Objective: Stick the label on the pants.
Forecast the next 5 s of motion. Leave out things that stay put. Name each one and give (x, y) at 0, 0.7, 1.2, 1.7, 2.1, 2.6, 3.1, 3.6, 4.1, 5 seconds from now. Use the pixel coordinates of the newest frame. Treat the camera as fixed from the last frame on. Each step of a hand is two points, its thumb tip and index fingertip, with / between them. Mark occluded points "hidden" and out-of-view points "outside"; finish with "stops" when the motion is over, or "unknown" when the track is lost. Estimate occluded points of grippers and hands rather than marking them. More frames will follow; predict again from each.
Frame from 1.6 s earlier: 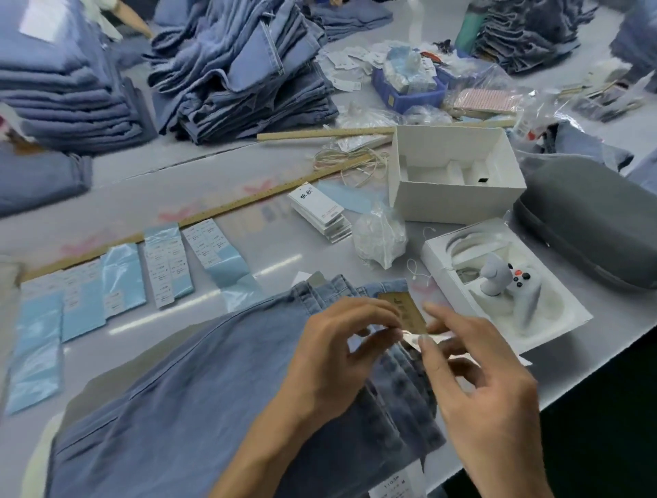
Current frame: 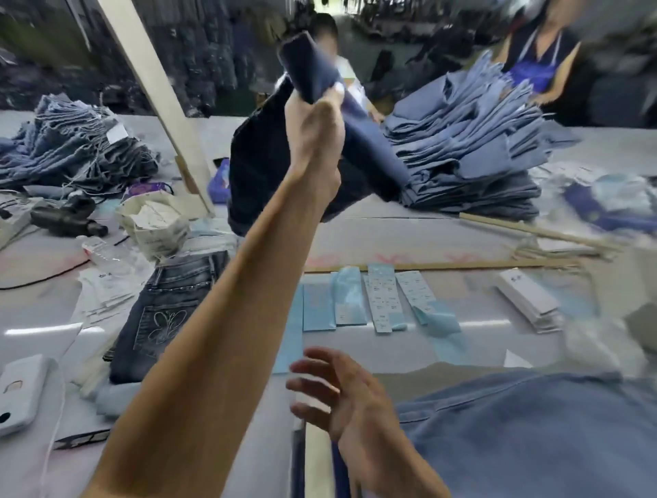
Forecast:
dark navy jeans: (298, 144) (518, 342) outside outside outside outside outside outside outside outside

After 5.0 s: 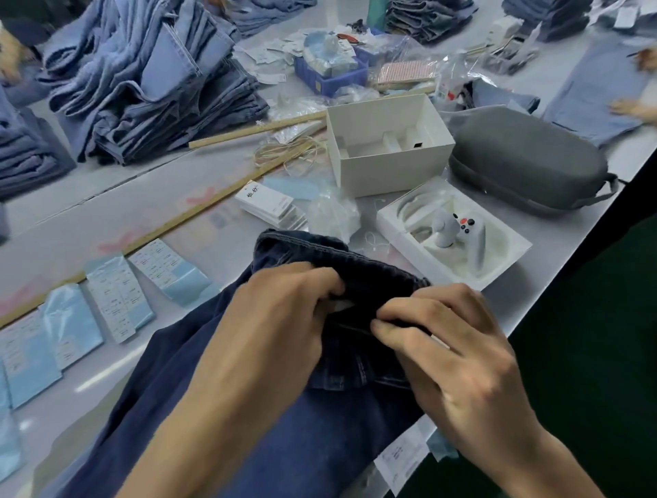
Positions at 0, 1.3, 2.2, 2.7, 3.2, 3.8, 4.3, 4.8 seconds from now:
dark navy jeans: (298, 421) (246, 398) (261, 396) (284, 362) (348, 328) stops
left hand: (327, 299)/(341, 298) (346, 318)/(362, 284) (350, 352)/(325, 295) (309, 410)/(324, 387) (168, 445)/(192, 413) (166, 296)/(162, 296) (169, 291)/(170, 284) (171, 295)/(177, 287)
right hand: (387, 322)/(380, 322) (384, 262)/(376, 265) (451, 231)/(443, 222) (326, 302)/(304, 278) (250, 279)/(255, 269) (182, 282)/(169, 270) (169, 285)/(169, 282) (169, 284)/(174, 286)

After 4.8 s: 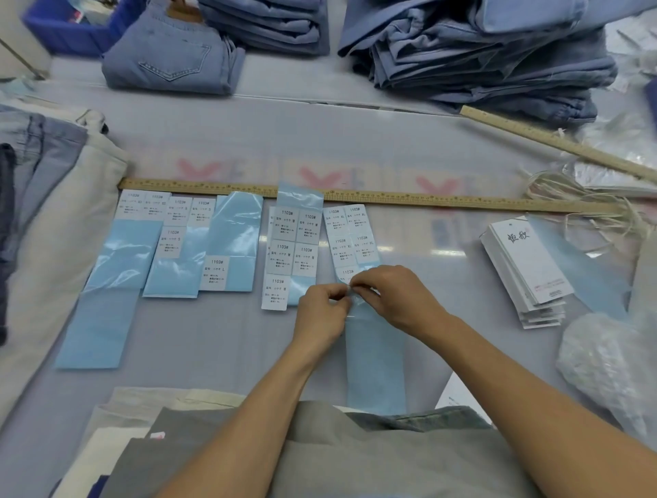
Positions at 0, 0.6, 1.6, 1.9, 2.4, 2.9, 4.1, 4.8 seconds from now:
white hang tag: (531, 259) (531, 259) (545, 245) (558, 237) (625, 404) outside outside outside
small white size sticker: (349, 281) (497, 229) outside outside outside hidden hidden hidden
left hand: (347, 296)/(360, 296) (334, 284)/(319, 262) (556, 258)/(541, 261) (565, 229)/(559, 235) unknown
right hand: (356, 287)/(357, 290) (523, 228)/(522, 228) outside outside outside unknown

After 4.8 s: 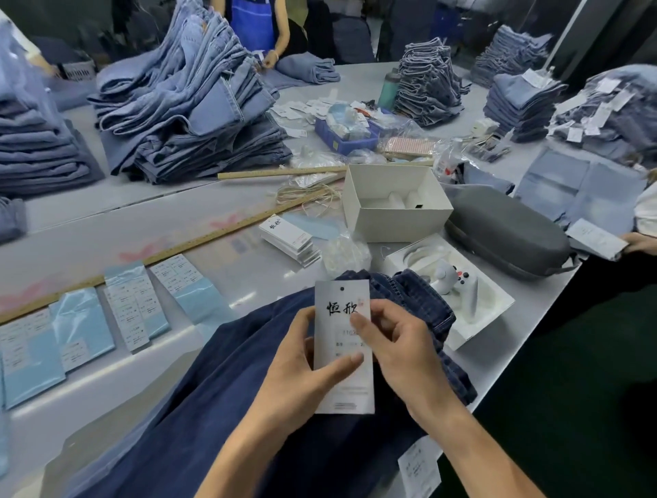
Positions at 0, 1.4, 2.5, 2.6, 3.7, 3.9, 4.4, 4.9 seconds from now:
white hang tag: (344, 347) (386, 308) (406, 344) (401, 349) (384, 358) (358, 371) (353, 353) (366, 355)
small white size sticker: (350, 344) (393, 306) (405, 331) (400, 340) (381, 349) (362, 366) (354, 347) (360, 345)
white tag string fastener: hidden hidden (369, 261) (369, 267) (360, 286) (359, 289) (332, 296) (334, 297)
left hand: (363, 350)/(339, 314) (377, 259)/(381, 265) (396, 278)/(392, 278) (379, 289)/(377, 283) (355, 301)/(354, 289) (350, 308)/(351, 297) (320, 300)/(318, 287) (323, 287)/(317, 277)
right hand: (354, 314)/(347, 314) (424, 276)/(418, 280) (383, 252)/(381, 254) (380, 260)/(377, 263) (356, 305)/(346, 293) (354, 309)/(348, 302) (347, 300)/(347, 306) (332, 303)/(336, 310)

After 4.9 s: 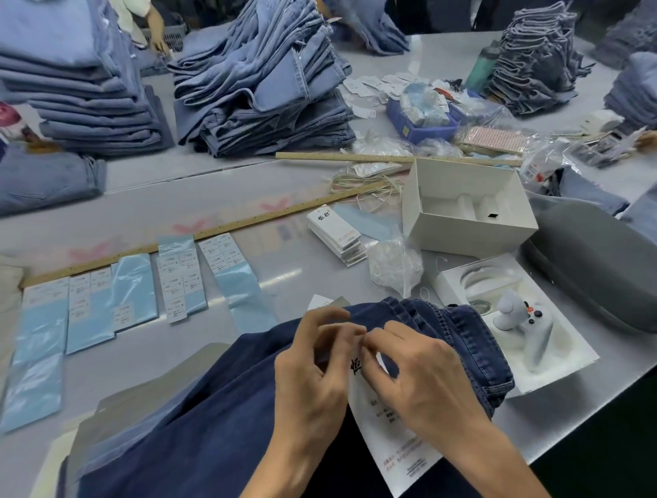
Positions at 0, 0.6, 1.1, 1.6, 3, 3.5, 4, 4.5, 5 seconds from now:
dark navy jeans: (251, 426) (251, 426) (251, 426) (251, 426) (251, 426) (251, 426) (304, 376) (313, 381) (317, 373)
white hang tag: (390, 426) (386, 429) (393, 433) (395, 427) (362, 400) (515, 435) outside (507, 443) (508, 427)
small white size sticker: (385, 411) (385, 419) (393, 427) (394, 420) (364, 393) hidden hidden hidden hidden
white tag string fastener: (366, 339) (369, 341) (389, 359) (394, 357) (357, 322) (636, 319) outside (511, 416) (505, 372)
left hand: (353, 328)/(348, 315) (363, 346)/(355, 330) (360, 344)/(358, 331) (349, 337)/(352, 324) (344, 299)/(346, 286) (486, 294)/(506, 283) (486, 381)/(477, 375) (514, 377)/(498, 380) (489, 368)/(504, 365)
right hand: (362, 346)/(365, 354) (370, 358)/(370, 367) (375, 358)/(387, 380) (384, 361)/(398, 378) (436, 338)/(440, 285) (643, 298)/(649, 295) outside (516, 406)/(505, 397) (509, 374)/(513, 367)

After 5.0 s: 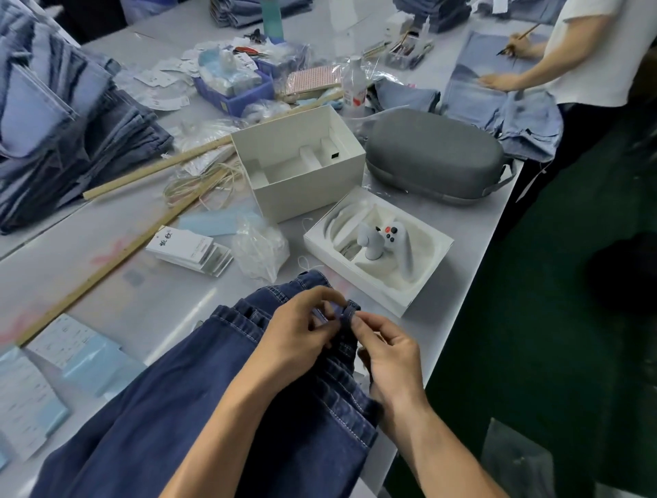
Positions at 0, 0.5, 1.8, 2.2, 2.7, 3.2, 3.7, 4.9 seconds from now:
white hang tag: (361, 370) (362, 374) (354, 343) (356, 335) (359, 345) (361, 358) hidden hidden
white tag string fastener: (347, 318) (349, 317) (339, 303) (348, 303) (352, 302) (348, 295) hidden hidden
left hand: (336, 321)/(345, 311) (338, 318)/(348, 312) (331, 299)/(340, 298) (344, 302)/(347, 300) (350, 302)/(349, 304) (353, 297)/(342, 292) (277, 302)/(285, 293) outside
right hand: (348, 319)/(349, 311) (352, 315)/(345, 310) (343, 308)/(340, 304) (367, 295)/(357, 294) (361, 296)/(353, 297) (365, 296)/(355, 295) (323, 276)/(317, 254) outside

